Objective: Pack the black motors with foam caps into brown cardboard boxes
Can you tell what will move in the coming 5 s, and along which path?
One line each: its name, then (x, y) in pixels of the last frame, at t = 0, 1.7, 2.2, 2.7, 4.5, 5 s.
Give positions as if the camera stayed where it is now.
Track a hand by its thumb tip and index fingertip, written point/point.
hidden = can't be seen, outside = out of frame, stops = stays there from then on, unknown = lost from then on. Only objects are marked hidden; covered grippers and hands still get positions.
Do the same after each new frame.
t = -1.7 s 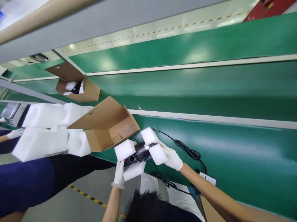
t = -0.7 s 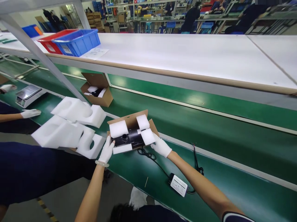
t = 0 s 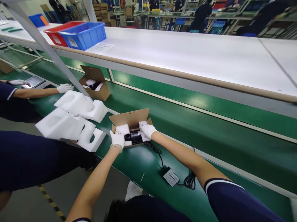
white slotted foam cap: (123, 133) (113, 139) stops
black power adapter with cable: (171, 177) (116, 138) (127, 142) (128, 149) (140, 134) (135, 139)
left hand: (121, 138)/(123, 134) (112, 144)/(113, 129) (123, 145)/(124, 133) (125, 151)/(126, 146) unknown

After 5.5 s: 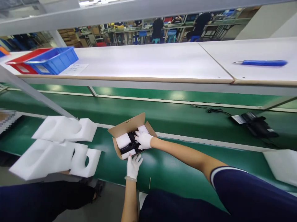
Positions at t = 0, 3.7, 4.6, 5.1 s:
black cylindrical motor: (132, 141) hidden (129, 127) (129, 127)
white slotted foam cap: (124, 143) hidden (112, 122) (112, 122)
white foam cap with hole: (143, 131) hidden (79, 107) (79, 107)
brown cardboard box: (132, 138) hidden (134, 130) (134, 130)
brown cardboard box: hidden hidden (176, 188) (167, 176)

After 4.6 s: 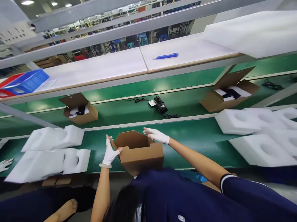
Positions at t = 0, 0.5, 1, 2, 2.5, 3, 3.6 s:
brown cardboard box: (139, 153) (136, 149) (136, 148) (141, 152) (142, 152) (121, 143) (121, 152)
left hand: (122, 148)/(108, 135) (122, 145)/(114, 134) (114, 143)/(116, 134) (132, 146)/(132, 141) unknown
right hand: (150, 136)/(143, 129) (147, 140)/(156, 133) (147, 140)/(159, 131) (142, 147)/(142, 136) (153, 138)/(154, 140) (137, 116)/(132, 121) (135, 134)/(136, 139)

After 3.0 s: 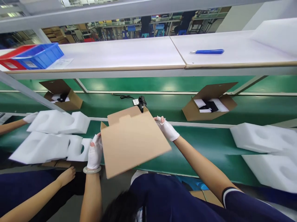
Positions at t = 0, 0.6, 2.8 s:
brown cardboard box: (134, 141) (130, 148) (125, 134)
white slotted foam cap: (80, 149) (80, 149) (89, 153)
right hand: (158, 115)/(150, 119) (148, 132)/(147, 138) unknown

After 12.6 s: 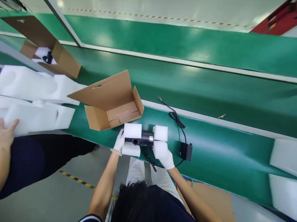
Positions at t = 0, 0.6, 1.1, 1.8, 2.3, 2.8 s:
black cylindrical motor: (143, 139) (128, 125) (112, 108) (115, 112) (124, 128) (128, 135)
white slotted foam cap: (132, 138) (116, 121) (99, 102) (100, 107) (109, 121) (115, 128)
white foam cap with hole: hidden hidden (131, 96) (127, 101) (137, 119) (145, 129)
black power adapter with cable: (186, 151) (186, 151) (186, 151) (186, 151) (186, 151) (161, 146)

